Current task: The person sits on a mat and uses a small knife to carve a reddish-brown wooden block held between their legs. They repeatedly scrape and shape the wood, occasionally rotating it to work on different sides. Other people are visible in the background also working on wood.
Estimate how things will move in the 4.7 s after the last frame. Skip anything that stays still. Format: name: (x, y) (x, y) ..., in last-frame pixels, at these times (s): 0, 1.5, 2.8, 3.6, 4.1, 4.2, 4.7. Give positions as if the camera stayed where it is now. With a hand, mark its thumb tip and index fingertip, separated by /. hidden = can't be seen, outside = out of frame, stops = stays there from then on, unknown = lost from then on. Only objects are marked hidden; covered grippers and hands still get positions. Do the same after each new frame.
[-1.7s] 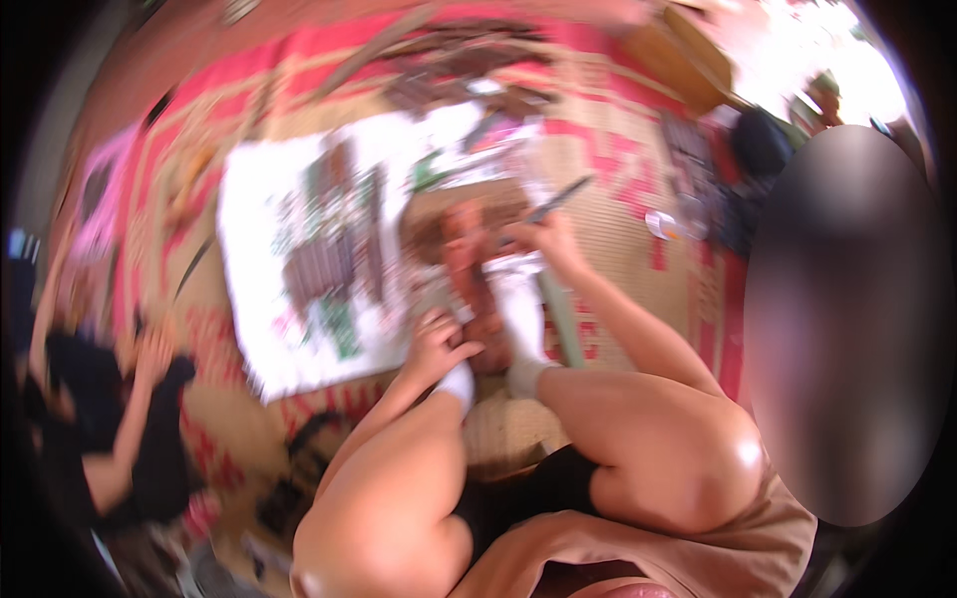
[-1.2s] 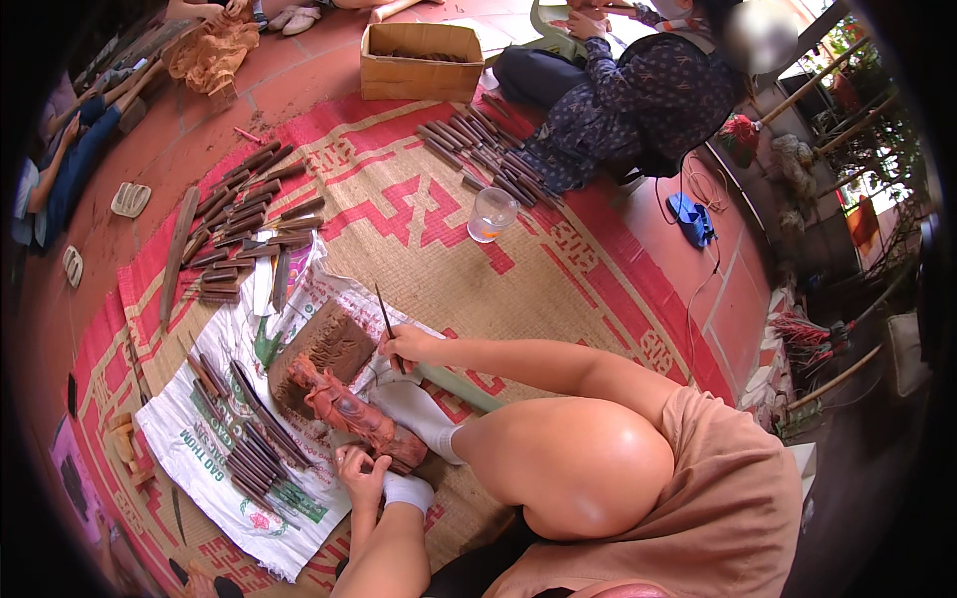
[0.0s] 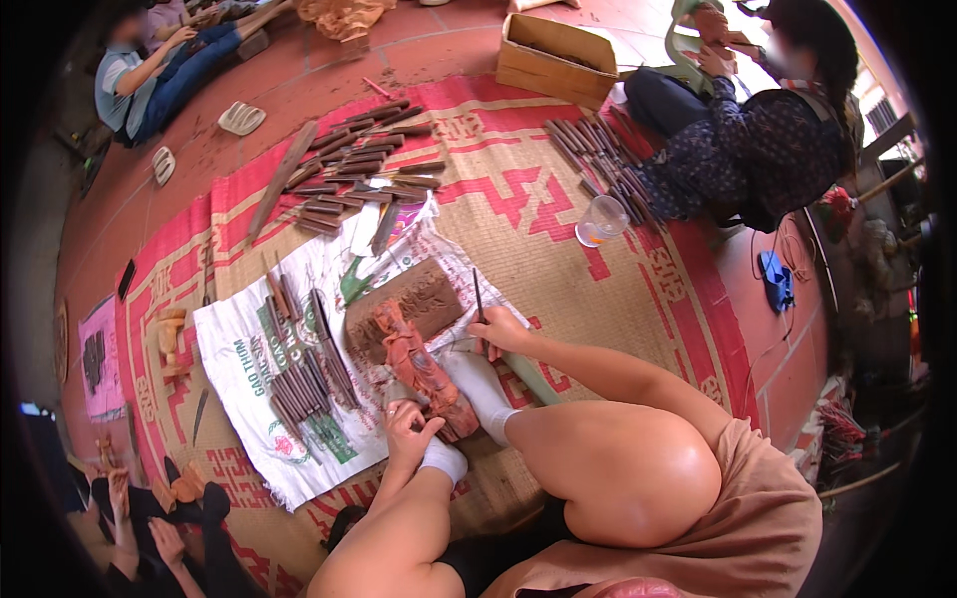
dark carving knife: (478, 302) (499, 299) (421, 295) (417, 281) (420, 276) (432, 269) (429, 279)
reddish-brown wooden figurine: (425, 374) (439, 367) (435, 368) (434, 367) (437, 370) (442, 361) (440, 362)
left hand: (446, 421)/(419, 428) (460, 417)/(431, 422) (459, 418)/(431, 423) (459, 417)/(430, 422) (461, 412)/(435, 415) stops
right hand: (470, 330)/(473, 335) (487, 325)/(490, 330) (409, 327)/(412, 320) (406, 319)/(414, 317) (412, 302)/(428, 303) (419, 299)/(434, 299) (416, 305)/(430, 308)

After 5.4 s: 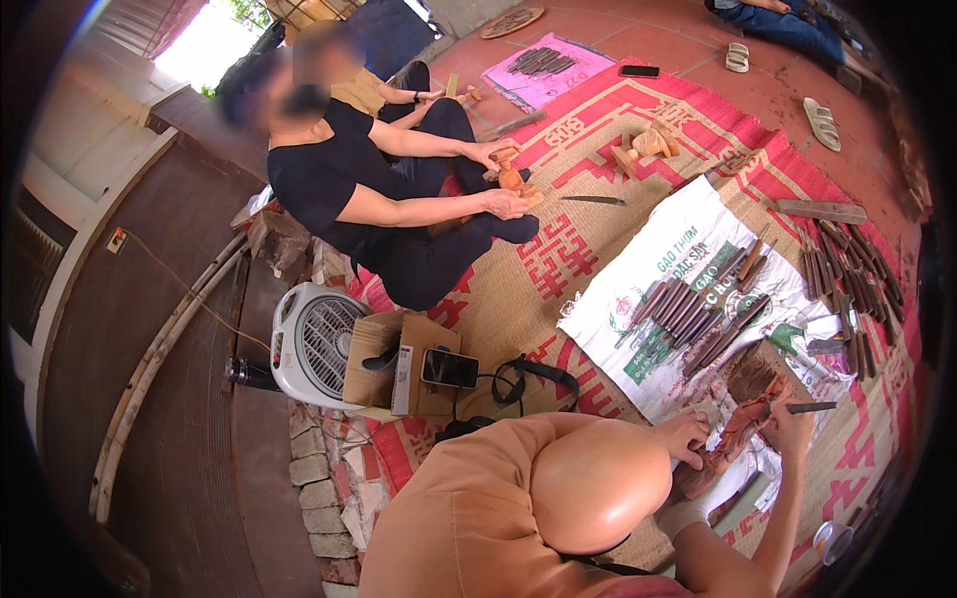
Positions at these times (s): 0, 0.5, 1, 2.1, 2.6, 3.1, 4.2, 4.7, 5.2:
reddish-brown wooden figurine: (731, 440) (733, 439) (737, 441) (742, 440) (742, 442) (743, 441) (743, 442) (743, 443) (756, 442)
left hand: (692, 470)/(685, 447) (692, 471)/(683, 446) (694, 468)/(683, 443) (691, 465)/(681, 441) (692, 467)/(682, 442) (693, 464)/(683, 442) (691, 465)/(681, 442) (693, 462)/(683, 441) (720, 386)/(721, 383)

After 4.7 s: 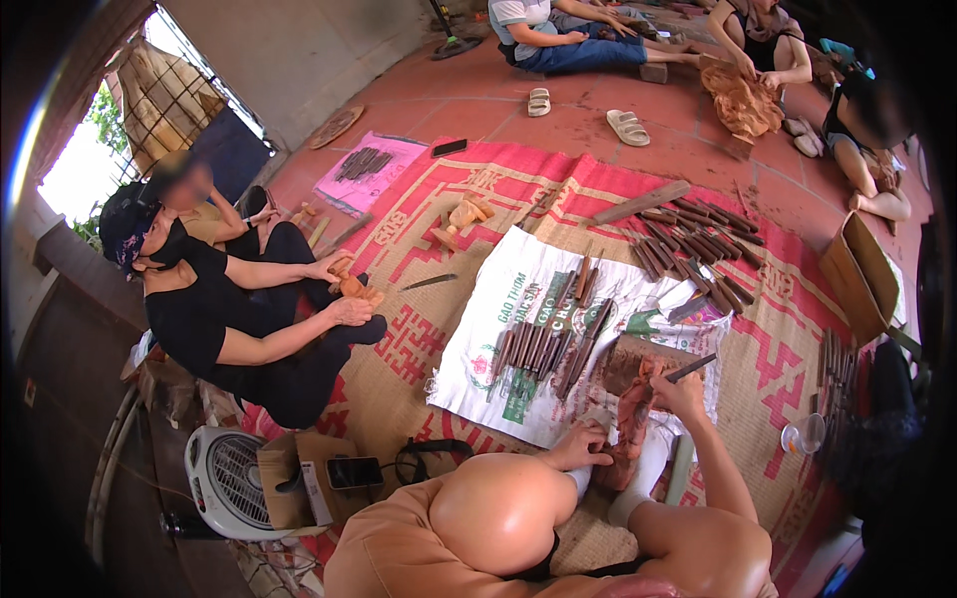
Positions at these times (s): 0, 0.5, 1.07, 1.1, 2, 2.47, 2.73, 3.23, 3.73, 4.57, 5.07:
dark carving knife: (682, 372) (686, 362) (611, 394) (611, 392) (619, 396) (616, 386) (614, 384) (654, 422) hidden hidden hidden
left hand: (610, 462)/(591, 450) (598, 392)/(597, 389) (592, 432)/(589, 427) (593, 431)/(589, 426) (596, 435)/(600, 425) (598, 391)/(604, 404) (613, 389)/(616, 405) (650, 435)/(649, 427) (642, 424)/(638, 429) unknown
right hand: (659, 381)/(662, 389) (659, 377)/(656, 386) (609, 414)/(610, 441) (610, 413)/(609, 440) (616, 408)/(608, 432) (607, 406)/(599, 428) (606, 411)/(599, 433) (901, 325)/(920, 290) (750, 340)/(751, 331) unknown

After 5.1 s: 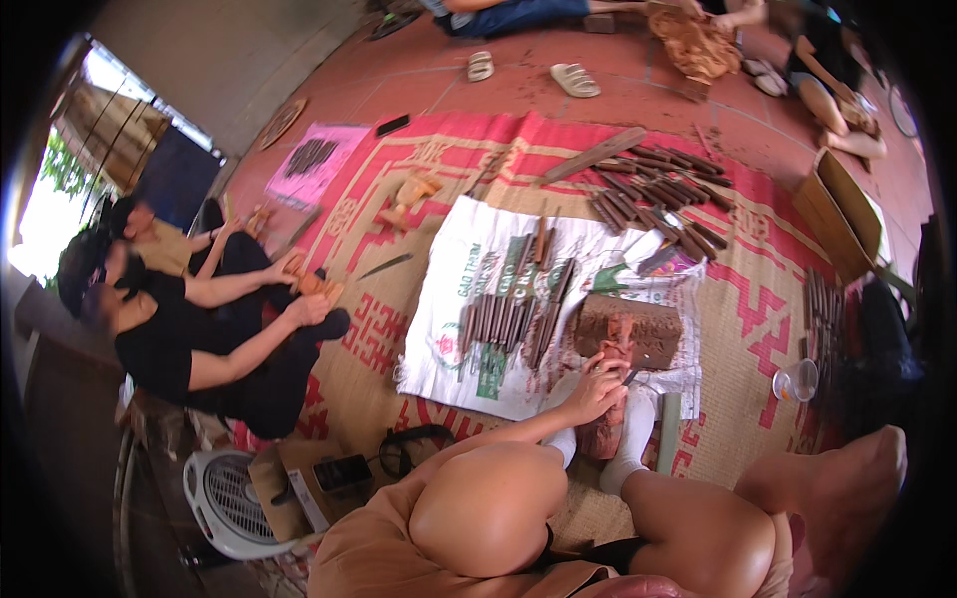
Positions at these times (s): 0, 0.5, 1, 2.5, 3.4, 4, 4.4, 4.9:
dark carving knife: hidden (646, 341) (672, 347) (707, 337) (645, 344) (643, 325) (635, 321) (624, 329)
reddish-brown wooden figurine: (609, 387) (607, 407) (609, 394) (616, 386) (602, 388) stops
left hand: (622, 389)/(621, 394) (643, 365)/(633, 365) (612, 395)/(604, 344) (607, 439)/(594, 369) (600, 443)/(581, 372) (600, 443)/(582, 373) (600, 442)/(582, 373) (477, 469)/(482, 450)
right hand: (846, 453)/(864, 462) (615, 395)/(620, 394) (644, 371)/(650, 376) (658, 335)/(654, 348) (621, 352)/(629, 353) (619, 344)/(629, 346) (620, 338)/(625, 339) (613, 339)/(619, 342)

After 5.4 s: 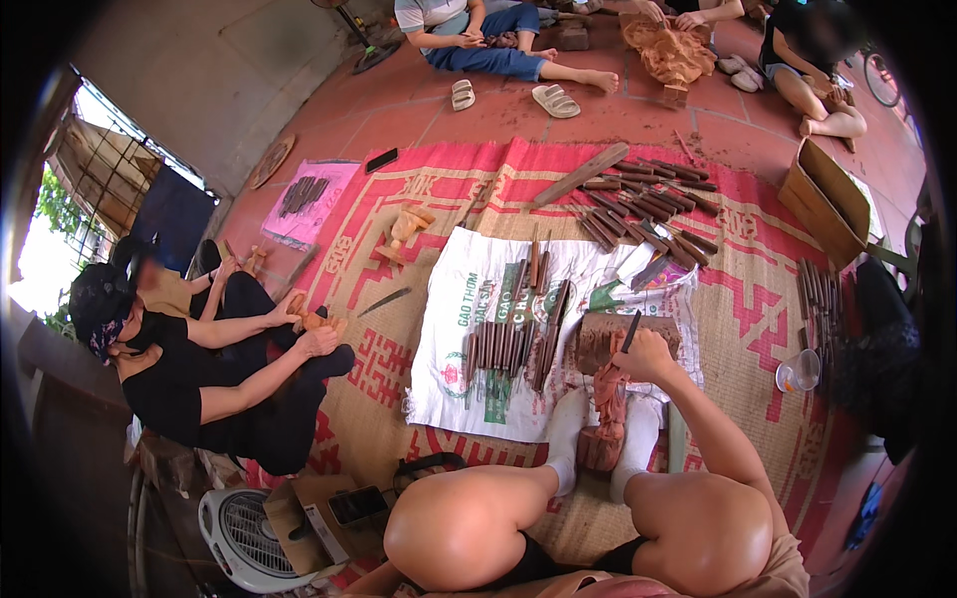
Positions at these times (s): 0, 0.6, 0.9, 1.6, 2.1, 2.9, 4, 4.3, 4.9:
dark carving knife: (627, 342) (627, 341) (627, 342) (627, 342) (626, 342) (640, 344) (640, 347) (649, 347) (652, 342)
left hand: (545, 528)/(557, 510) (558, 528)/(570, 512) (562, 527)/(572, 512) (560, 530)/(568, 517) (541, 531)/(549, 519) (577, 433)/(577, 421) (496, 466)/(493, 451) (514, 537)/(517, 518) (584, 559)/(592, 527)

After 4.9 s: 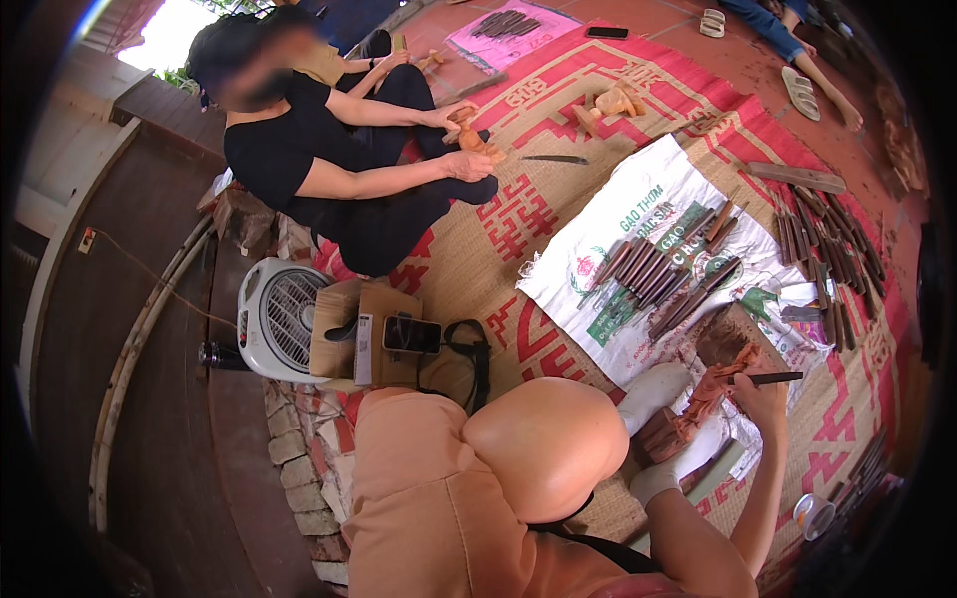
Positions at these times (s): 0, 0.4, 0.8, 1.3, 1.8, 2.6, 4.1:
dark carving knife: (766, 378) (765, 378) (765, 377) (761, 372) (803, 380) (769, 365) (774, 377)
left hand: (567, 521)/(596, 497) (564, 508)/(596, 479) (586, 489)/(620, 451) (684, 439)/(696, 378) (669, 452)/(683, 393) stops
right hand: (742, 378)/(744, 383) (741, 379)/(744, 382) (741, 380)/(745, 382) (743, 376)/(749, 376) (771, 369)/(766, 377) (745, 370)/(751, 379) (745, 374)/(746, 387)

